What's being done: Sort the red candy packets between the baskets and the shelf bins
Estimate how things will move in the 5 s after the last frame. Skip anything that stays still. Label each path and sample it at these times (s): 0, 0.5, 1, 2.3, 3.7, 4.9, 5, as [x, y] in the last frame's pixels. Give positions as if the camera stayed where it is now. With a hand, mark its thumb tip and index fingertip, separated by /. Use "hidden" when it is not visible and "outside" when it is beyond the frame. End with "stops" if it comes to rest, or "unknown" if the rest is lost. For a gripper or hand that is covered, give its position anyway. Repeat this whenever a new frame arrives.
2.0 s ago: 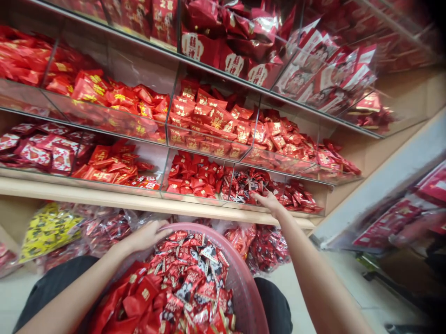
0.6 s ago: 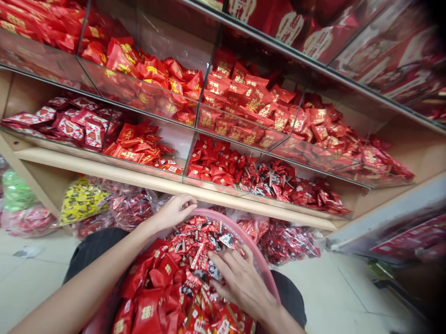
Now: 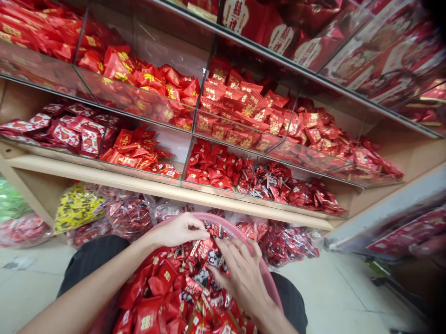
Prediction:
pink plastic basket: [192, 281] [192, 281] [192, 281] [194, 267] [190, 287] [189, 286] [190, 282]
left hand: [210, 234]/[199, 246] [208, 233]/[206, 244] [209, 232]/[199, 244] [185, 202]/[186, 204] [187, 217]/[181, 223] stops
right hand: [214, 265]/[215, 240] [226, 259]/[228, 239] [230, 253]/[226, 259] [261, 208]/[260, 216] [269, 219]/[265, 225] [216, 270]/[220, 280] [223, 260]/[227, 270]

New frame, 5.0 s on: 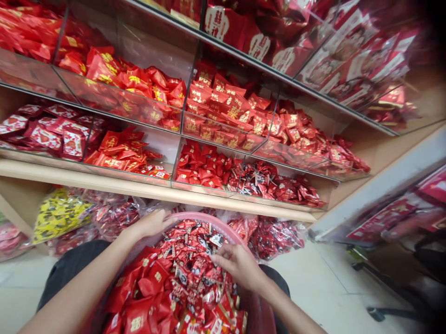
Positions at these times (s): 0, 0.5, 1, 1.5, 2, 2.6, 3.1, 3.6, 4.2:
pink plastic basket: [183, 280] [188, 266] [188, 261] [187, 285] [186, 288] [184, 285] [185, 279] [186, 266] [185, 267]
small red candy packet: hidden hidden [252, 171] [238, 231] [215, 268] [205, 269] stops
right hand: [214, 256]/[219, 265] [247, 176]/[246, 178] [256, 172]/[253, 175] [248, 238]/[245, 242] [224, 260]/[229, 272] [213, 260]/[213, 268] [243, 207]/[241, 215] [235, 176]/[237, 177] [264, 188]/[258, 189]

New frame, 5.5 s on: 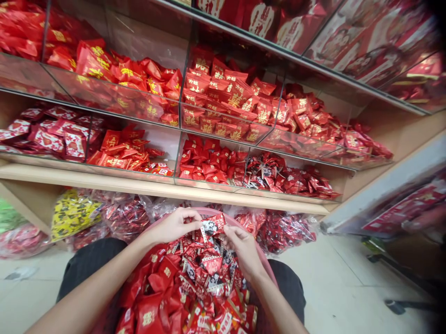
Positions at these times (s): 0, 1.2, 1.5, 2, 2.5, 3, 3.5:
pink plastic basket: [192, 278] [192, 278] [192, 278] [191, 269] [191, 263] [191, 261] [193, 280]
red and white candy packet: [212, 226] [203, 248] [201, 252] [197, 252] stops
red and white candy packet: hidden hidden hidden hidden hidden [278, 179] [272, 191]
left hand: [203, 224]/[202, 230] [198, 244]/[190, 247] [198, 248]/[185, 248] [181, 205]/[177, 210] [183, 208]/[179, 215] stops
right hand: [227, 227]/[223, 236] [246, 222]/[241, 225] [245, 223]/[241, 227] [248, 212]/[245, 219] [266, 184]/[271, 182] [283, 177]/[281, 179] [285, 191]/[289, 198]

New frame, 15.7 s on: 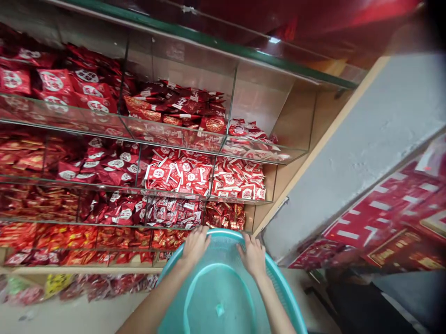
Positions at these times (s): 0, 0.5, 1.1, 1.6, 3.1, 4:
teal plastic basket: [223, 297] [204, 305] [206, 300] [211, 292] [208, 286] [207, 288]
red and gold candy packet: hidden hidden hidden hidden [233, 216] [199, 263]
left hand: [210, 235]/[209, 231] [188, 238]/[181, 238] [189, 236]/[180, 239] [192, 234]/[181, 237] [193, 229]/[186, 227] [196, 229]/[187, 228]
right hand: [241, 244]/[242, 233] [220, 246]/[225, 229] [221, 241]/[224, 224] [224, 236]/[229, 222] [239, 216]/[239, 217] [207, 260]/[208, 268]

